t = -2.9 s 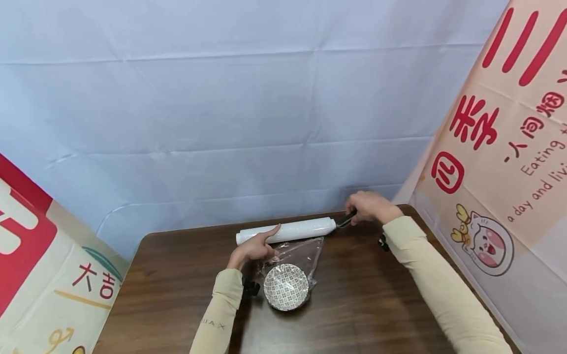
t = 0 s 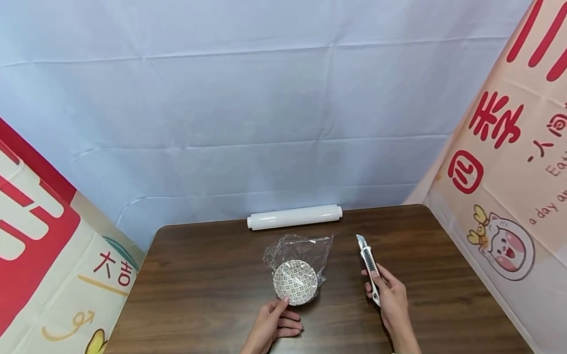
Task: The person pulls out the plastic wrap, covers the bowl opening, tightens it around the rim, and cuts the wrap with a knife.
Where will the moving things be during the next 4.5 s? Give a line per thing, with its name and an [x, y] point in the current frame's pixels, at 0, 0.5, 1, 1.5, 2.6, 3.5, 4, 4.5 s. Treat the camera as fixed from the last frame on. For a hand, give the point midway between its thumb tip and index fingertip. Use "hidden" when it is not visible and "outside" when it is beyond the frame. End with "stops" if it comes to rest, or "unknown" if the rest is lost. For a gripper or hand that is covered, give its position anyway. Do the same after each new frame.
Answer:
left hand: [299, 302] [298, 303] [298, 304] [298, 304] [277, 277] [271, 242] [277, 240] [269, 239]
right hand: [376, 266] [380, 269] [382, 276] [379, 276] [383, 266] [338, 238] [340, 228] [342, 230]

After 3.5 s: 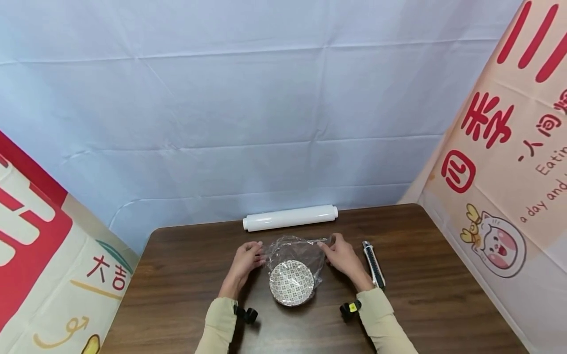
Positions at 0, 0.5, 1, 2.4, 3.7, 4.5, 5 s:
clear plastic wrap sheet: [294, 259] [294, 255] [294, 255] [297, 258] [294, 262] [294, 265] [293, 271]
left hand: [267, 243] [273, 241] [265, 240] [284, 254] [295, 275] stops

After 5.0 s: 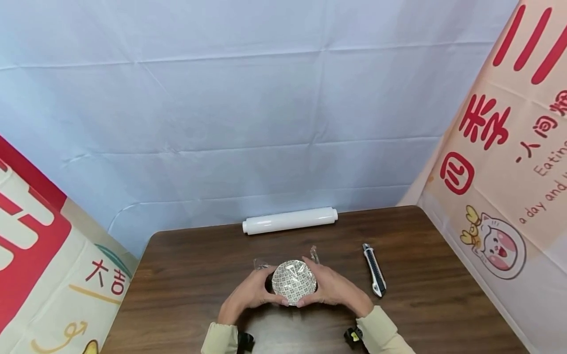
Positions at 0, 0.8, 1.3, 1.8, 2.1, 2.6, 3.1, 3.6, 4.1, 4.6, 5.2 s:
patterned bowl: [293, 282] [292, 271] stops
left hand: [294, 282] [289, 270] [288, 272] [288, 276] [288, 276] [287, 274] [282, 272] [281, 272] [281, 272] [285, 276] [286, 276]
right hand: [307, 278] [307, 268] [306, 270] [308, 273] [308, 270] [310, 267] [314, 263] [314, 263] [314, 264] [312, 258] [314, 264]

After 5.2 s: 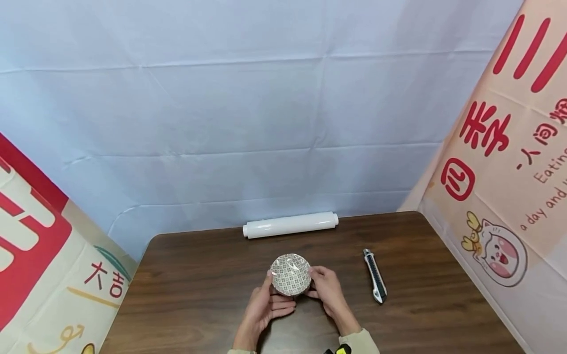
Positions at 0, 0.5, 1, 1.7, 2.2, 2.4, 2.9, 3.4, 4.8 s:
right hand: [315, 269] [314, 275] [303, 265] [306, 267] [304, 265] [302, 266] [302, 267] [309, 271] [308, 267]

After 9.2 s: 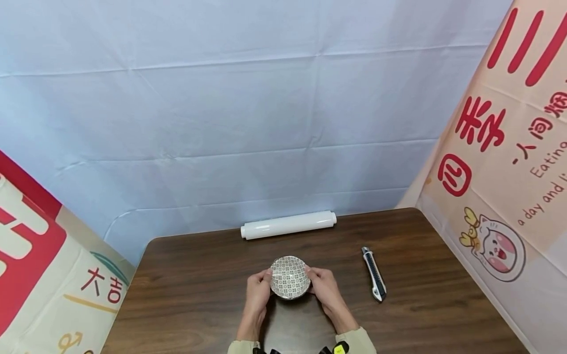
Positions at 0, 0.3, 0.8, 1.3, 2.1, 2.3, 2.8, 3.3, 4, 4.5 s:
left hand: [279, 269] [280, 269] [279, 271] [280, 272] [280, 273] [280, 273] [281, 280] stops

